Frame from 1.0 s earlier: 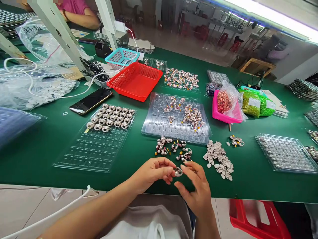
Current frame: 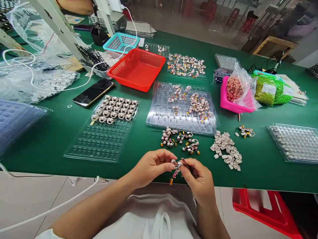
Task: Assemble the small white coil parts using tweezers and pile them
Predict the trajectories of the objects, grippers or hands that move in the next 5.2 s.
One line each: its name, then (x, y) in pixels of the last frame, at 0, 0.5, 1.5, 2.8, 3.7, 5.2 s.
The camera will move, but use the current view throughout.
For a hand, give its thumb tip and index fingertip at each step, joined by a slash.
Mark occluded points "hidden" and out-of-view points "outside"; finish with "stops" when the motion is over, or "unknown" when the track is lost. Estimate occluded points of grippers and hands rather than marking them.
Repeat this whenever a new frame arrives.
small white coil part: (176, 167) (178, 165) (177, 165) (178, 169) (176, 173) (178, 169)
left hand: (178, 166)/(176, 162) (176, 166)/(177, 165) (177, 167)/(180, 163) (177, 169)/(180, 165) (179, 178)/(173, 168) (178, 169)/(180, 168)
right hand: (181, 167)/(178, 165) (181, 166)/(178, 165) (179, 168)/(178, 166) (179, 171)/(178, 167) (178, 175)/(176, 172) (179, 170)/(179, 168)

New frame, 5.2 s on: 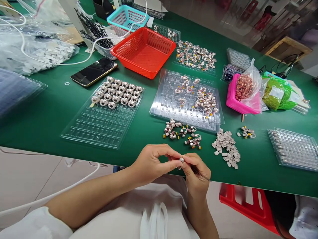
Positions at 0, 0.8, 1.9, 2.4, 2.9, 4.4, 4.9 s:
small white coil part: (181, 161) (175, 171) (167, 172) (189, 169) (184, 162) (178, 157) (178, 157)
left hand: (182, 162)/(184, 161) (176, 177)/(177, 161) (176, 166)/(174, 173) unknown
right hand: (182, 163)/(182, 160) (177, 171)/(174, 169) (170, 172)/(165, 170) (197, 168)/(187, 157) (187, 165)/(186, 162) (183, 160)/(181, 159) (182, 160)/(181, 158)

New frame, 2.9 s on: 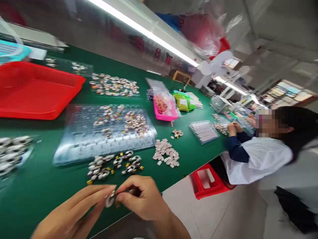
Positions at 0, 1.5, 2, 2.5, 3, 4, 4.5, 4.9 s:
small white coil part: (110, 199) (106, 197) (104, 198) (103, 199) (103, 211) (115, 192) (113, 191) (110, 193)
left hand: (110, 198)/(118, 191) (103, 196)/(110, 189) (110, 193)/(110, 192) (110, 196)/(109, 195) (108, 212)/(107, 209) (111, 197)/(119, 188) (105, 198)/(114, 195) (106, 198)/(113, 195)
right hand: (113, 200)/(116, 196) (113, 195)/(110, 197) (113, 196)/(109, 195) (113, 201)/(106, 203) (114, 209)/(103, 216) (116, 193)/(118, 198) (111, 191)/(113, 197) (109, 194)/(111, 200)

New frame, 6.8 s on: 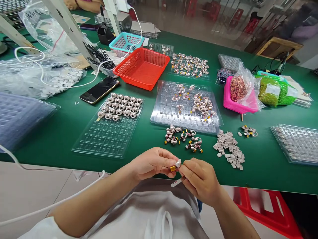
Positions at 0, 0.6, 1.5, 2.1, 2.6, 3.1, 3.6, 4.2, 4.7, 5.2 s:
small white coil part: (177, 165) (177, 161) (176, 158) (176, 157) (176, 157) (175, 156) (175, 159) (177, 160) (179, 158) (180, 157)
metal tweezers: (179, 181) (179, 169) (196, 174) (213, 174) (205, 174) (203, 172) (203, 169) (200, 165) (202, 171) (202, 181)
left hand: (179, 164)/(180, 165) (181, 162)/(180, 159) (182, 159)/(180, 157) (180, 157)/(179, 154) (179, 156)/(179, 153) (178, 156)/(178, 153) (178, 158)/(179, 155) (177, 160)/(180, 157) (184, 157)/(182, 153) (183, 156)/(183, 152)
right hand: (183, 174)/(176, 169) (185, 166)/(178, 163) (189, 170)/(185, 161) (206, 170)/(200, 164) (196, 172)/(195, 165) (193, 170)/(193, 164) (194, 168)/(193, 165) (197, 164)/(196, 162) (196, 170)/(196, 166) (193, 175)/(194, 172)

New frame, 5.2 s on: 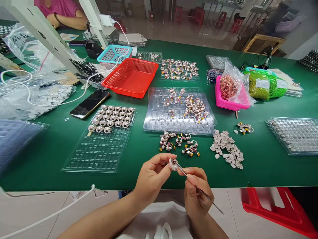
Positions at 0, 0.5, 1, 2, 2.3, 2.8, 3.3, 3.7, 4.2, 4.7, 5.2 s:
metal tweezers: (198, 188) (198, 189) (198, 195) (201, 192) (201, 192) (197, 200) (198, 196) (215, 199) (202, 180) (192, 175) (183, 186)
left hand: (176, 163)/(176, 159) (176, 164)/(176, 160) (178, 165)/(178, 161) (176, 165)/(177, 162) (176, 166)/(177, 162) (174, 167)/(178, 162) (171, 167)/(178, 161) (172, 164)/(173, 161) (174, 169)/(174, 168) (172, 168)/(177, 163) (172, 167)/(177, 163)
right hand: (189, 182)/(189, 179) (190, 184)/(188, 180) (189, 186)/(188, 182) (191, 186)/(190, 181) (192, 185)/(190, 181) (187, 185)/(186, 181) (186, 180)/(182, 173) (200, 188)/(199, 182) (191, 176)/(184, 172) (178, 170)/(176, 170) (179, 167)/(176, 168)

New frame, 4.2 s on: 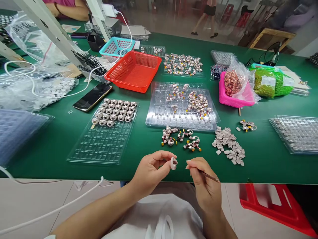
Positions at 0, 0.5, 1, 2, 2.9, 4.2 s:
metal tweezers: (204, 173) (194, 168) (186, 178) (220, 169) (204, 169) (202, 177)
left hand: (176, 162)/(177, 161) (175, 161)/(179, 156) (175, 160)/(180, 156) (174, 158)/(177, 154) stops
right hand: (193, 169)/(186, 165) (180, 163)/(179, 163) (181, 161)/(179, 161) (211, 163)/(196, 160) (195, 169)/(194, 164) (191, 173)/(193, 168)

